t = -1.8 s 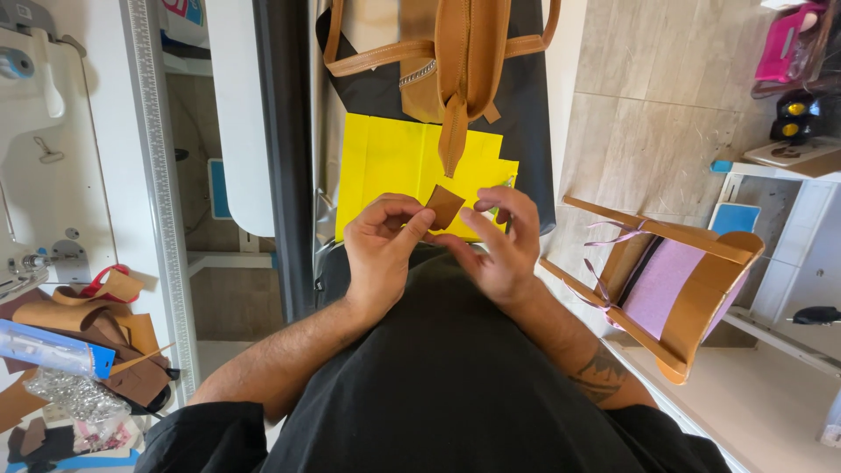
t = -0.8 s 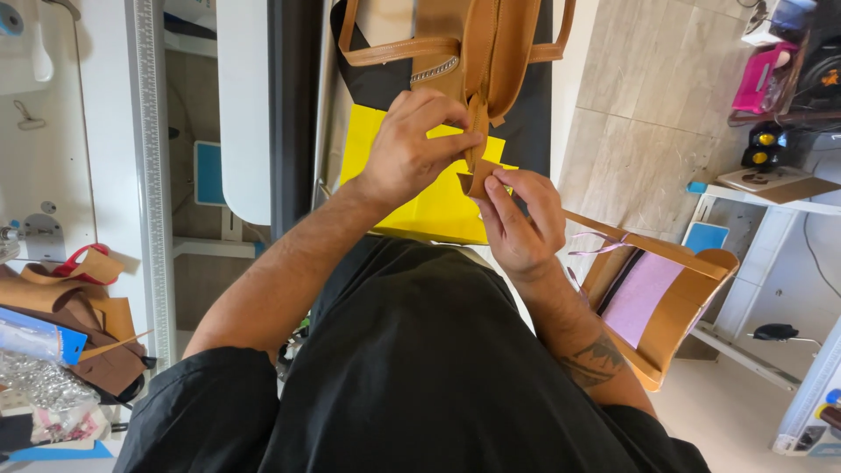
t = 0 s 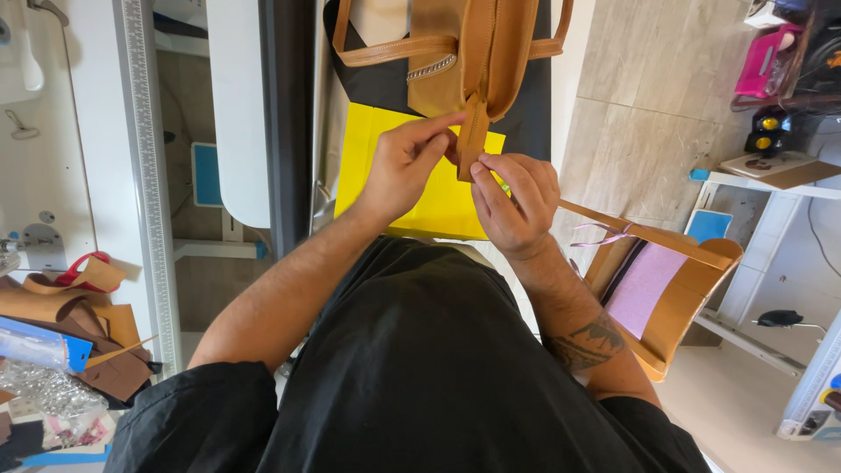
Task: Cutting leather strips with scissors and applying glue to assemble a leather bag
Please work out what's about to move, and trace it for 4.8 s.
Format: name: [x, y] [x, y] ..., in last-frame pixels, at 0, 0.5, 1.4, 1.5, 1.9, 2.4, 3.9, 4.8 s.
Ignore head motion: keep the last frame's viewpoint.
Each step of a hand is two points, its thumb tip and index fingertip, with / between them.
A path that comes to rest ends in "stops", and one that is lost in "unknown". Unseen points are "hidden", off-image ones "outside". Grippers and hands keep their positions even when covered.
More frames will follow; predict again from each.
tan leather bag: [488, 60] [490, 66] [487, 70] [488, 70] [487, 68] [486, 69] [486, 74] [487, 78]
left hand: [445, 135]/[466, 119] [471, 153]/[478, 135] [472, 140]/[479, 132] [475, 143]/[481, 132] [477, 145]/[479, 132] [478, 154]/[473, 129] [464, 164]/[457, 138] [459, 159]/[451, 145]
right hand: [475, 168]/[472, 167] [486, 178]/[481, 178] [486, 179]/[477, 183] [484, 180]/[474, 185] [484, 172]/[477, 178] [497, 179]/[495, 168] [478, 172]/[479, 159] [474, 169]/[476, 160]

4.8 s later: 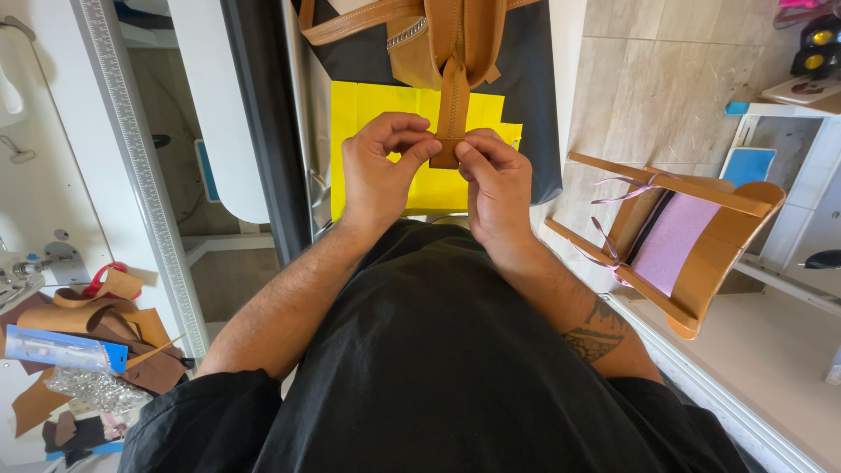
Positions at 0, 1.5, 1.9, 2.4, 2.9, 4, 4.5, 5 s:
small brown leather strip: [447, 154] [443, 156] [440, 157] [437, 157] [432, 155] [433, 155] [418, 200] [409, 205]
left hand: [438, 139]/[428, 124] [439, 140]/[425, 125] [435, 138]/[420, 123] [432, 137]/[415, 125] [427, 137]/[411, 121] [425, 139]/[414, 122] [417, 198]/[408, 178] [404, 199]/[405, 182]
right hand: [459, 146]/[460, 136] [458, 148]/[459, 138] [469, 151]/[462, 141] [447, 148]/[446, 142] [442, 166]/[442, 166] [438, 168]/[438, 161] [453, 201]/[455, 190] [494, 162]/[508, 165]

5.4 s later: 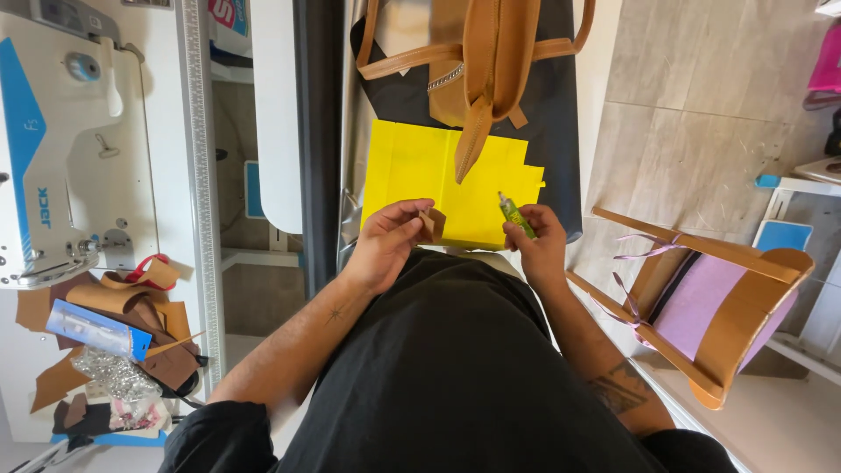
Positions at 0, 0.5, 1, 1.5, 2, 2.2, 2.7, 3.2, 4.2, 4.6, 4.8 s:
small brown leather strip: [432, 225] [436, 231] [445, 234] [446, 231] [449, 229] [446, 229] [448, 228] [449, 227] [449, 225] stops
green glue tube: [516, 217] [515, 244] [493, 258] [472, 247] [471, 247] [482, 235] [484, 237] [488, 244] [496, 245] [492, 239] [474, 254]
left hand: [421, 220]/[428, 200] [426, 234]/[437, 202] [439, 238]/[436, 215] [434, 238]/[440, 209] [434, 238]/[441, 208] [434, 239]/[441, 209] [434, 236]/[441, 209] [435, 235]/[442, 206] [437, 231]/[442, 200] [429, 221]/[439, 196] [430, 218]/[440, 193]
right hand: [507, 225]/[520, 212] [515, 251]/[518, 231] [490, 264]/[496, 242] [474, 254]/[475, 236] [473, 250]/[474, 231] [480, 247]/[479, 229] [487, 238]/[486, 222] [489, 245]/[489, 228] [488, 252]/[489, 235] [482, 253]/[483, 237] [476, 257]/[477, 243]

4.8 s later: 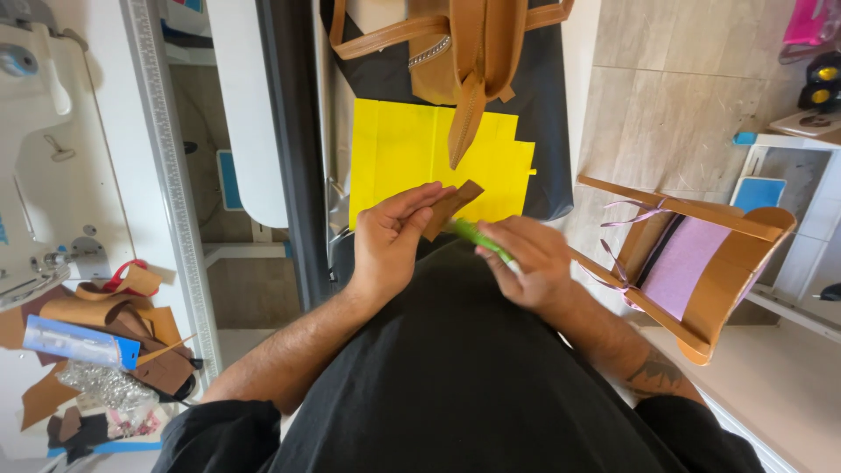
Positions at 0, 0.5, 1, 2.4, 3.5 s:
small brown leather strip: [451, 208] [454, 194] [454, 191] [452, 188] [446, 180]
green glue tube: [482, 243] [486, 235] [462, 247] [459, 240] [473, 235]
left hand: [431, 207]/[440, 180] [432, 197]/[439, 170] [428, 200]/[435, 171] [425, 198]/[433, 164] [422, 187]/[421, 156]
right hand: [481, 244]/[482, 229] [476, 249]/[474, 234] [465, 243]/[461, 225] [459, 242]/[456, 221] [467, 246]/[464, 229]

